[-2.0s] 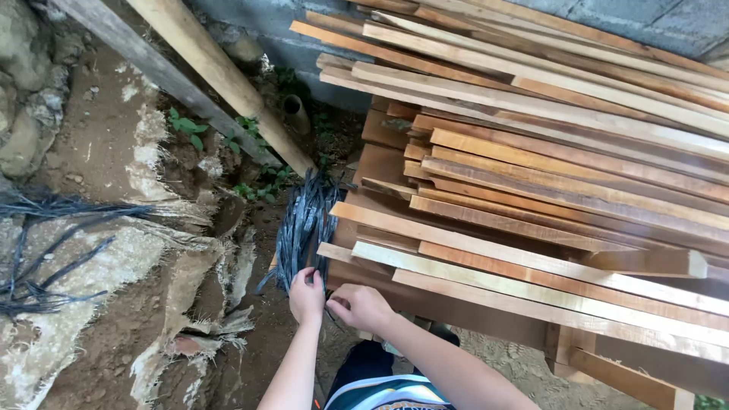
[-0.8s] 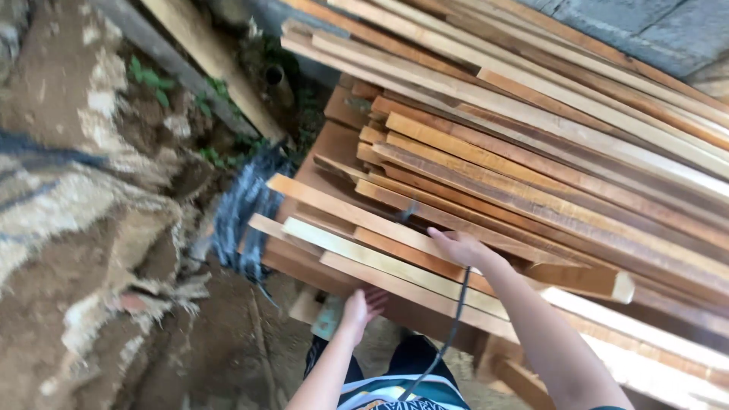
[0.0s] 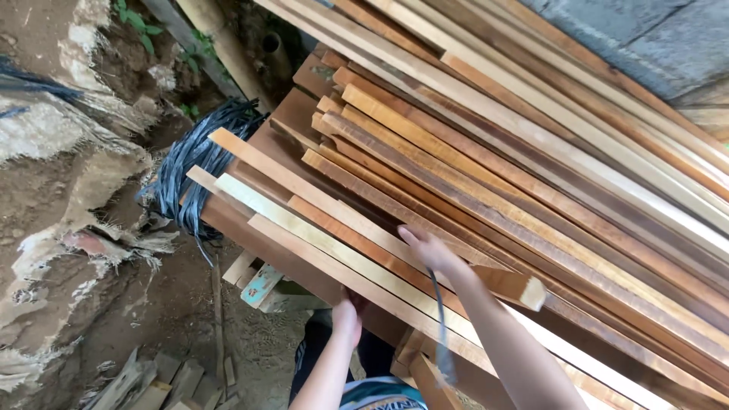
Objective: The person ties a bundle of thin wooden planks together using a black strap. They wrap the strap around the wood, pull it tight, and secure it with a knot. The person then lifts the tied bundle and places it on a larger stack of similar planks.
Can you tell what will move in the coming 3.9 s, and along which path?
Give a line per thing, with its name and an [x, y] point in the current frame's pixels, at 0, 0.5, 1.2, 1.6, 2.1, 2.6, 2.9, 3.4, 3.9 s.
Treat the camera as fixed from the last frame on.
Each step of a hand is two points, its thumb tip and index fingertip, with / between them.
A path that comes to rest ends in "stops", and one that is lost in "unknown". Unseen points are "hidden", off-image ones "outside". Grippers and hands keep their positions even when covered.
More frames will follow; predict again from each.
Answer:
black strap: [437, 298] [445, 272] [438, 286] [433, 271] [444, 289] [440, 300] [442, 296] [438, 218] [405, 298]
left hand: [341, 289]/[354, 284] [357, 326]/[365, 341] [451, 297]/[453, 296] [435, 284]/[443, 299] [446, 294]/[447, 319] [432, 298]/[438, 322] [437, 299]/[441, 326] [416, 288]/[426, 278] [447, 246]/[440, 232]
right hand: [403, 231]/[403, 230] [452, 286]/[445, 279] [456, 289]/[445, 288] [437, 294]/[446, 262] [435, 286]/[436, 263] [439, 294]/[433, 275] [440, 281]/[433, 266] [442, 227]/[434, 230] [424, 259]/[420, 257]

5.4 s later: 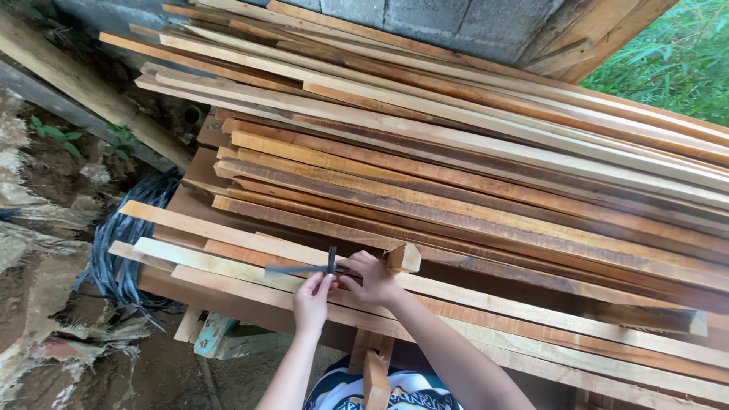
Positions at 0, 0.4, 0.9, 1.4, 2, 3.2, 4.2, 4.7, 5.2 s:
black strap: [327, 269] [338, 273] [327, 243] [341, 250] [339, 262] [338, 267] [336, 259] [330, 258] [333, 274]
left hand: [331, 278]/[329, 272] [330, 315]/[335, 311] [343, 248]/[339, 246] [323, 243]/[299, 237] [347, 256]/[345, 259] [339, 258]/[338, 259] [323, 251]/[340, 257] [330, 271]/[341, 276] [332, 286]/[325, 265]
right hand: [340, 277]/[338, 265] [345, 253]/[339, 243] [342, 256]/[337, 255] [345, 245]/[344, 259] [345, 246]/[346, 262] [352, 262]/[348, 267] [350, 245]/[344, 254] [348, 235]/[350, 245] [351, 237]/[350, 245]

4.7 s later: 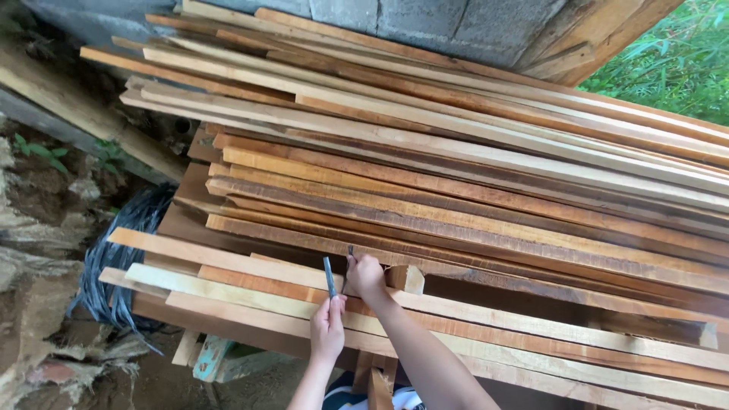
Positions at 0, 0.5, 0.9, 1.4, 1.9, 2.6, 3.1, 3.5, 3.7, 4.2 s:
black strap: [335, 285] [339, 301] [345, 279] [345, 269] [356, 276] [356, 280] [357, 280] [341, 265] [343, 264] [351, 290]
left hand: [336, 301]/[347, 304] [338, 314]/[331, 292] [350, 291]/[347, 288] [345, 269]/[347, 283] [353, 286]/[350, 298] [349, 294]/[351, 295] [353, 298]/[354, 296] [340, 271]/[343, 287] [343, 258]/[344, 275] [347, 304]/[350, 301]
right hand: [351, 258]/[354, 268] [355, 262]/[354, 269] [349, 276]/[349, 281] [353, 270]/[358, 280] [352, 262]/[347, 272] [351, 262]/[350, 276] [349, 268]/[349, 278] [347, 270]/[351, 275] [349, 270]/[350, 277] [349, 263]/[354, 263]

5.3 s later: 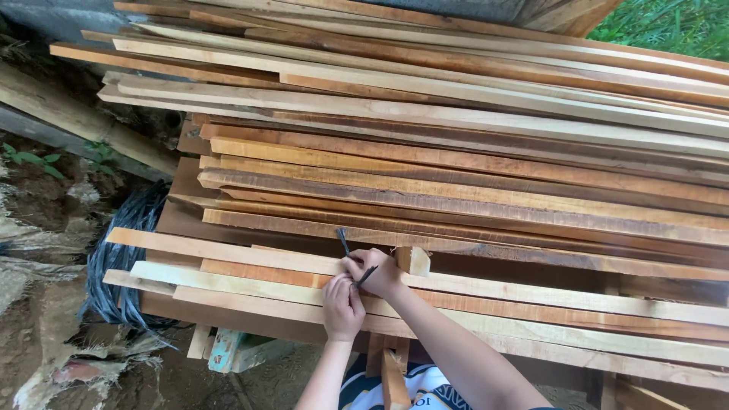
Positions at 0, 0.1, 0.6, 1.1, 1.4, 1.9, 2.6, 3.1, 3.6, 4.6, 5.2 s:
black strap: [358, 279] [358, 278] [361, 281] [358, 277] [357, 272] [343, 284] [345, 284] [344, 276] [344, 268] [342, 278] [341, 276]
left hand: [356, 286]/[357, 282] [356, 286]/[358, 283] [357, 286]/[360, 292] [356, 282]/[359, 290] [351, 283]/[356, 292] [360, 322]/[355, 345] [351, 315]/[347, 339] [340, 267]/[334, 279] [349, 274]/[346, 287] [341, 268]/[340, 281] [338, 260]/[329, 274]
right hand: [346, 260]/[350, 260] [345, 263]/[347, 264] [344, 266]/[347, 264] [348, 253]/[347, 262] [351, 248]/[348, 260] [353, 252]/[349, 260] [351, 253]/[349, 260] [349, 250]/[349, 264] [344, 239]/[339, 251] [345, 237]/[338, 250] [347, 234]/[337, 245]

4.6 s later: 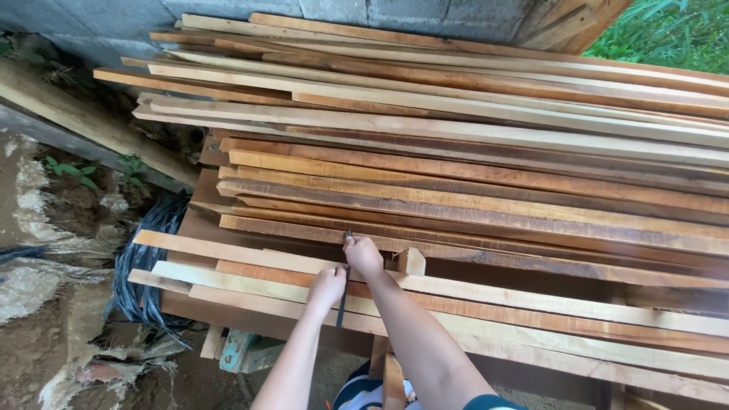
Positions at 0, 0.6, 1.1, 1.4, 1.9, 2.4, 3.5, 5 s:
left hand: [343, 268]/[343, 282] [341, 261]/[332, 273] [345, 272]/[353, 277] [347, 273]/[354, 278] [348, 277]/[350, 295] [348, 278]/[350, 297] [348, 275]/[350, 298] [343, 284]/[348, 289]
right hand: [349, 240]/[342, 252] [351, 237]/[342, 247] [349, 237]/[345, 245] [348, 237]/[346, 244] [353, 256]/[358, 266] [349, 270]/[349, 269] [350, 258]/[352, 267] [346, 246]/[341, 252]

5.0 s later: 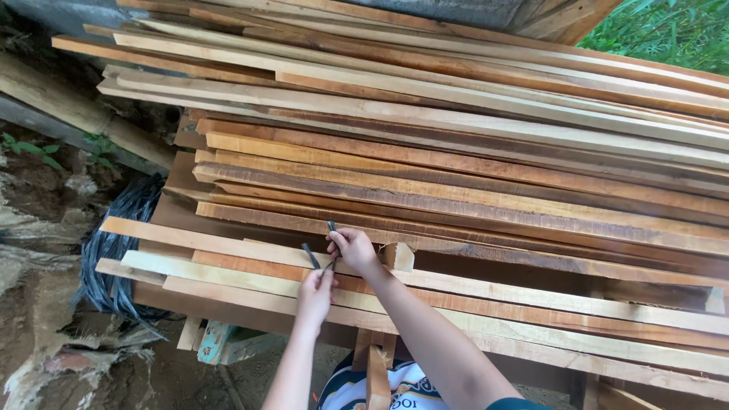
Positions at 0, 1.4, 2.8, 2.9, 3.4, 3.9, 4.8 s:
left hand: [329, 272]/[334, 276] [323, 253]/[323, 252] [331, 254]/[330, 250] [332, 254]/[329, 250] [333, 256]/[328, 256] [331, 254]/[328, 253] [304, 235]/[303, 237]
right hand: [332, 233]/[327, 239] [330, 235]/[332, 249] [338, 253]/[333, 248] [338, 253]/[332, 247] [347, 257]/[343, 258] [341, 259]/[336, 251] [339, 259]/[338, 261]

